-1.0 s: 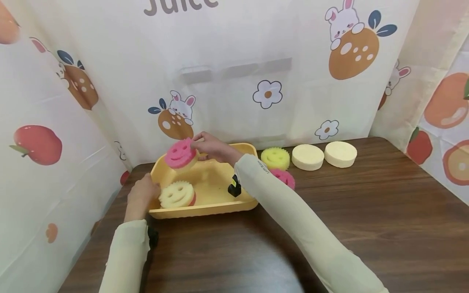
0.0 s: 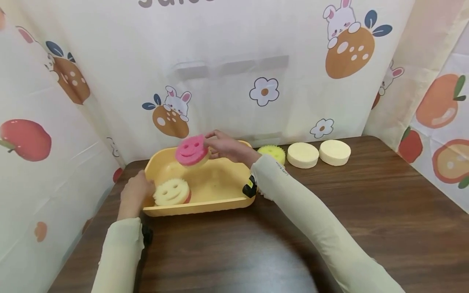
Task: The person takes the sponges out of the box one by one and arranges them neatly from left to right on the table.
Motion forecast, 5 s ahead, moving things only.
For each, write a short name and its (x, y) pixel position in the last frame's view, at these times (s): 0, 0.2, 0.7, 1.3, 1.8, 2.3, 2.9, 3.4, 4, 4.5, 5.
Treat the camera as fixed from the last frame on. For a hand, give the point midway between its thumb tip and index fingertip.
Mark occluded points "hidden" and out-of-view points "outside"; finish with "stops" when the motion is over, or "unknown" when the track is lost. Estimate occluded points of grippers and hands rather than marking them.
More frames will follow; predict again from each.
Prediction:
pink-faced smiley sponge: (193, 152) (195, 152) (205, 153) (221, 153) (233, 154) (243, 158) (254, 160) (265, 162) (278, 161) (292, 159) (305, 163)
right hand: (202, 142) (204, 141) (216, 143) (230, 143) (243, 143) (255, 147) (267, 150) (278, 152) (293, 153) (308, 151) (322, 155)

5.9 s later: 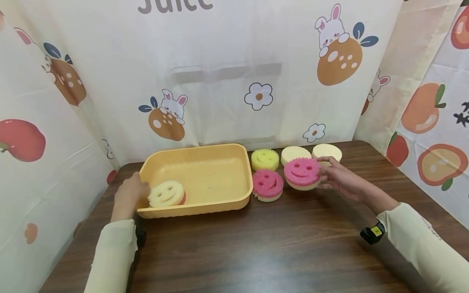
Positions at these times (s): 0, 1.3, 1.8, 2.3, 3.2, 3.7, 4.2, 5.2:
pink-faced smiley sponge: (303, 173) (302, 182) stops
right hand: (318, 164) (317, 173) (319, 175) (318, 176) (321, 175) (319, 170) (316, 166) (288, 153)

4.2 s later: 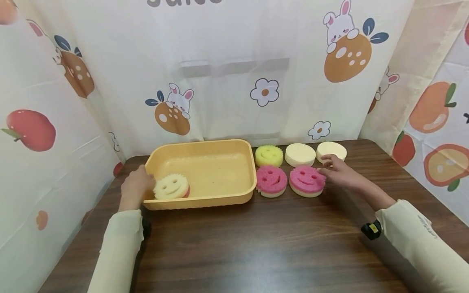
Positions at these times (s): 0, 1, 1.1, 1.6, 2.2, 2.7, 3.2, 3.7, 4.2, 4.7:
right hand: (320, 163) (293, 150) (289, 149) (272, 147) (258, 150) (246, 151) (236, 153) (227, 153) (218, 154) (209, 158)

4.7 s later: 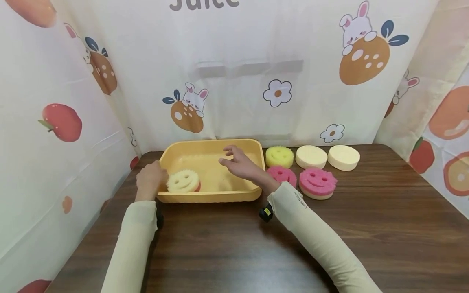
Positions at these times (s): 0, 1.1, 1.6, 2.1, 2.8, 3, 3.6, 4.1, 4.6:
right hand: (220, 155) (210, 161) (203, 164) (197, 168) (191, 173) (190, 174) (189, 175) stops

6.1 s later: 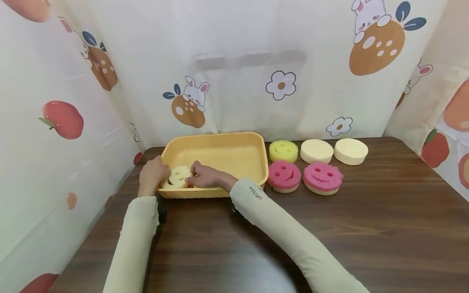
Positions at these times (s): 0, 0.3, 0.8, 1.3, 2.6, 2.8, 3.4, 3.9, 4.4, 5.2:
cream-faced smiley sponge with pink base: (180, 178) (180, 178) (180, 178) (181, 177) (191, 171) (191, 169) (197, 168) (201, 168) (207, 164) (228, 158)
right hand: (188, 178) (187, 177) (187, 177) (187, 175) (200, 161) (202, 159) (207, 158) (213, 157) (219, 154) (240, 145)

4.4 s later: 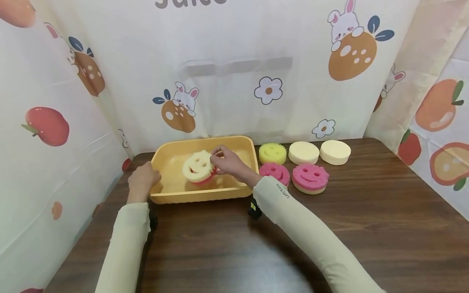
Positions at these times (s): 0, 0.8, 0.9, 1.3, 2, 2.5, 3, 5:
cream-faced smiley sponge with pink base: (199, 168) (219, 161) (224, 159) (238, 157) (265, 152) (282, 149) (295, 150) hidden
right hand: (210, 157) (231, 148) (235, 146) (248, 142) (276, 137) (295, 135) (308, 136) unknown

